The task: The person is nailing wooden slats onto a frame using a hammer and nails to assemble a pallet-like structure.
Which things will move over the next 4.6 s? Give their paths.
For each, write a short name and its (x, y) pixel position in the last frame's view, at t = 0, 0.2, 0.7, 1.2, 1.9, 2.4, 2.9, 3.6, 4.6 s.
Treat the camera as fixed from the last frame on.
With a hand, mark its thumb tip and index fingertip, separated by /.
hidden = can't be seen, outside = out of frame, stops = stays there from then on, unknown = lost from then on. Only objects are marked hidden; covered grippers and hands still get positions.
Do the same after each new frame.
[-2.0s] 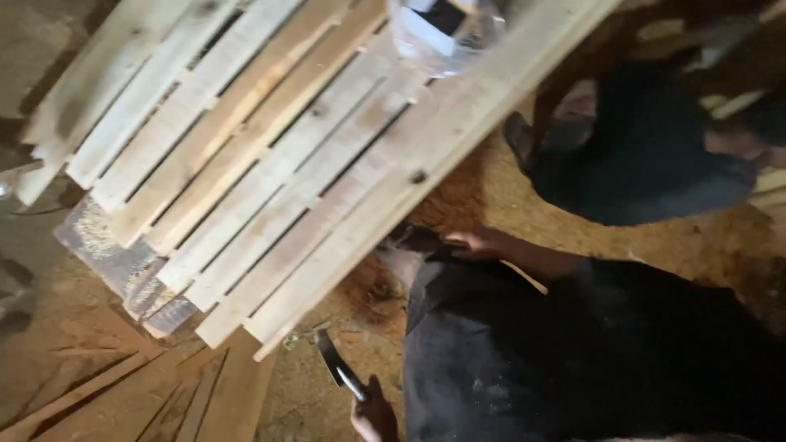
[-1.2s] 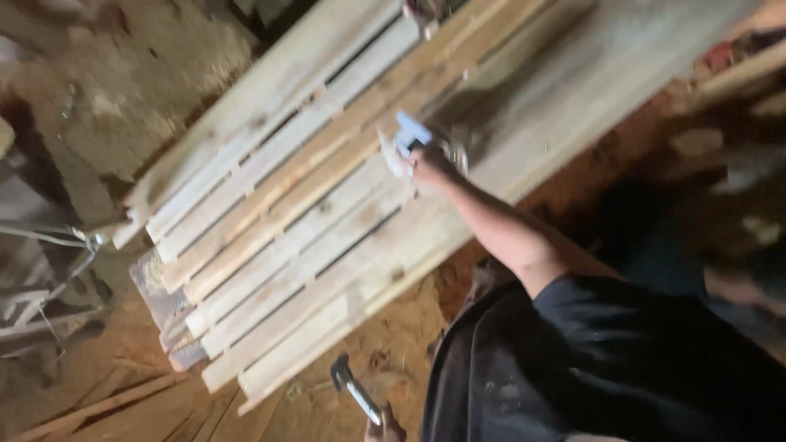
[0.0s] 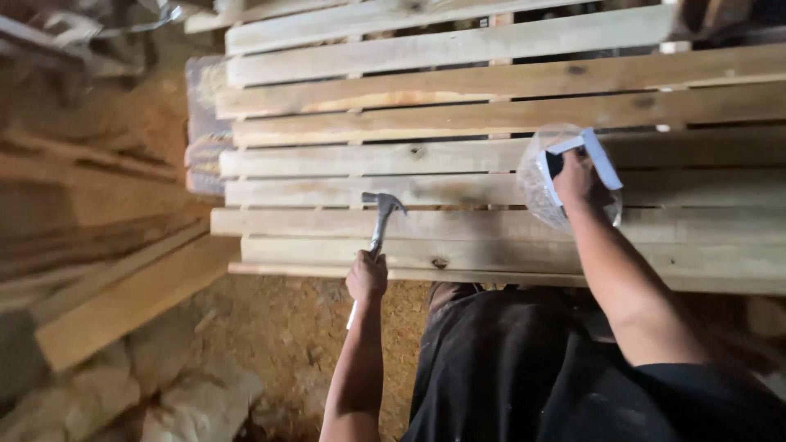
claw hammer with metal handle: (379, 231) (383, 223) (391, 209) (409, 216) (411, 229) (383, 231) (506, 214) (493, 189) (559, 51)
left hand: (385, 257)/(374, 262) (383, 251)/(376, 254) (405, 223)/(397, 216) (444, 200)/(441, 197) (436, 208)/(438, 202) (393, 235)/(388, 246) (522, 198)/(515, 211) (508, 188)/(503, 184) (552, 68)/(564, 39)
right hand: (568, 170)/(567, 163) (573, 169)/(570, 169) (581, 157)/(578, 162) (579, 164)/(579, 166) (620, 191)/(612, 192) (652, 177)/(646, 207) (722, 225)/(710, 219) (771, 295)/(758, 298) outside

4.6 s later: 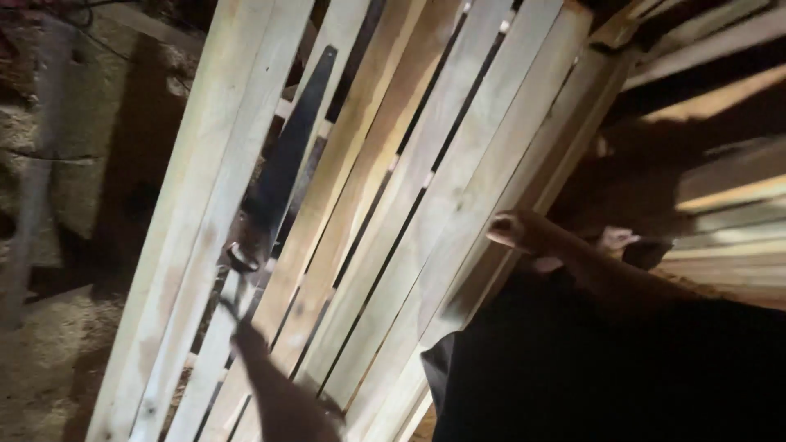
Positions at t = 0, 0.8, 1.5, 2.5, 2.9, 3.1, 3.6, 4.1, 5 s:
claw hammer with metal handle: (239, 322) (248, 289) (340, 297) outside outside outside outside outside outside
left hand: (250, 331)/(232, 316) (268, 289)/(275, 291) (364, 290)/(384, 292) outside outside outside outside outside/(430, 17) (437, 5)/(442, 28)
right hand: (490, 237)/(495, 241) (471, 237)/(478, 234) (502, 36)/(507, 57) outside outside outside outside outside outside

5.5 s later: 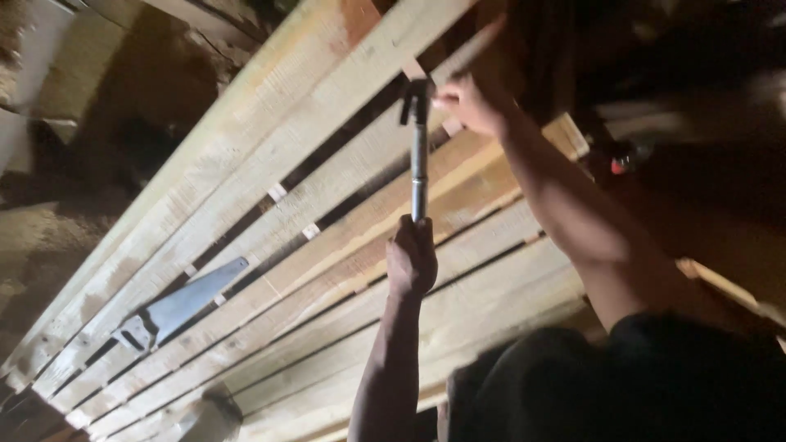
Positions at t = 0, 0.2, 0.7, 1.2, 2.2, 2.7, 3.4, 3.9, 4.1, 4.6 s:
claw hammer with metal handle: (419, 160) (410, 230) (465, 245) (418, 229) (463, 217) (459, 218) (476, 257) (475, 256) (456, 254) (459, 267)
small steel nail: hidden hidden (474, 257) (502, 182) (478, 155) (472, 165) hidden hidden hidden (479, 154)
small steel nail: hidden hidden hidden hidden hidden hidden (490, 279) (501, 287) (524, 222) (508, 194)
left hand: (428, 226)/(422, 238) (453, 258)/(441, 243) (482, 289)/(477, 297) (462, 271)/(461, 283) (467, 266)/(459, 275) (464, 268)/(460, 278) (505, 295)/(504, 297) (498, 296)/(494, 293) (477, 299)/(475, 298) (477, 305)/(471, 321)
right hand: (437, 106)/(445, 111) (466, 172)/(459, 172) (486, 276)/(472, 265) (504, 196)/(504, 195) (473, 161)/(479, 163) (476, 166)/(480, 163) (509, 271)/(486, 280) (509, 293)/(508, 293) (521, 238)/(519, 237) (513, 197)/(515, 194)

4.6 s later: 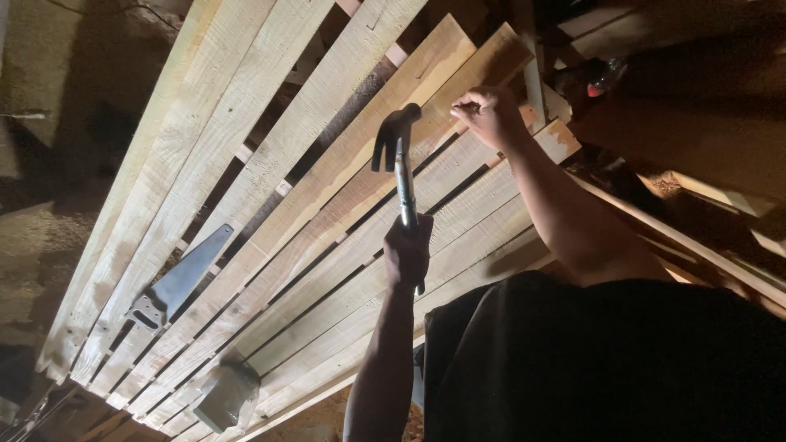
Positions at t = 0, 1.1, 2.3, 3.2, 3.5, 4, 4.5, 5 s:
claw hammer with metal handle: (404, 184) (432, 164) (452, 191) (445, 190) (458, 196) (461, 208) (452, 230) (452, 304)
small steel nail: hidden hidden (469, 220) (481, 150) (478, 148) (486, 150) hidden hidden
left hand: (426, 219)/(422, 234) (436, 206)/(434, 219) (465, 230)/(463, 244) (456, 230)/(448, 243) (454, 236)/(446, 251) (454, 244)/(450, 255) (464, 273)/(461, 265) (467, 345)/(458, 339)
right hand: (455, 112)/(457, 108) (455, 117)/(457, 119) (470, 218)/(468, 217) (481, 154)/(480, 151) (480, 152)/(479, 148) (482, 150)/(482, 153) (528, 242)/(471, 203) (458, 333)/(448, 298)

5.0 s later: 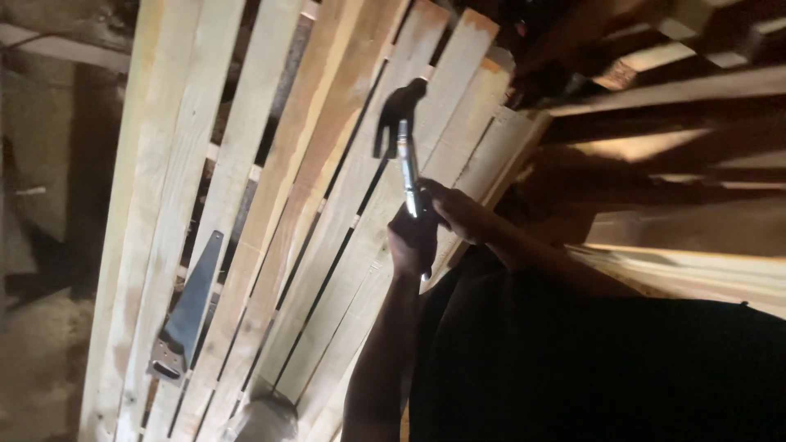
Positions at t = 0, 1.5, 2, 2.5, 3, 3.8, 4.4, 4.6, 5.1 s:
claw hammer with metal handle: (408, 166) (439, 124) (449, 102) (451, 119) (446, 125) (467, 133) (478, 138) (458, 141) (403, 186)
small steel nail: hidden hidden hidden hidden (472, 156) (489, 91) (491, 104) (486, 95) (486, 95)
left hand: (437, 201)/(430, 205) (446, 163)/(443, 172) (472, 141)/(469, 140) (476, 156)/(473, 162) (466, 162)/(465, 174) (477, 167)/(464, 185) (472, 173)/(460, 185) (457, 176)/(453, 192) (423, 223)/(423, 222)
right hand: (436, 214)/(412, 178) (450, 79)/(454, 80) (538, 45)/(492, 48) (536, 94)/(486, 82) (473, 153)/(474, 149) (487, 93)/(490, 93) (493, 106)/(487, 103) (498, 90)/(500, 87) (505, 76)/(511, 96)

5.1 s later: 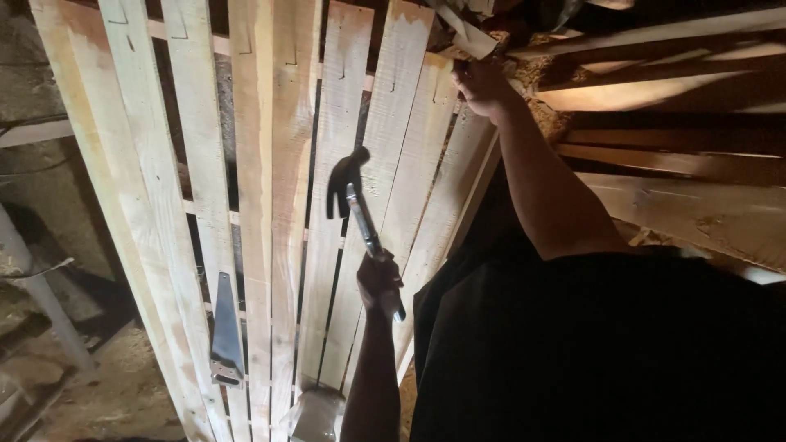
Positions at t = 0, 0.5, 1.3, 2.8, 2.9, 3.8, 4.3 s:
claw hammer with metal handle: (364, 221) (409, 199) (422, 163) (362, 215) (368, 211) (391, 173) (341, 201)
pale wooden slat: (356, 239) (356, 239) (356, 239) (357, 229) (357, 228) (359, 222) (349, 228)
left hand: (392, 256)/(391, 256) (416, 234)/(423, 246) (430, 207)/(430, 209) (387, 242)/(393, 252) (389, 235)/(392, 245) (412, 209)/(409, 223) (378, 246)/(377, 235)
right hand: (451, 69)/(463, 91) (447, 67)/(465, 94) (453, 62)/(450, 73) (414, 35)/(420, 46) (411, 35)/(416, 39) (413, 30)/(420, 40) (368, 20)/outside

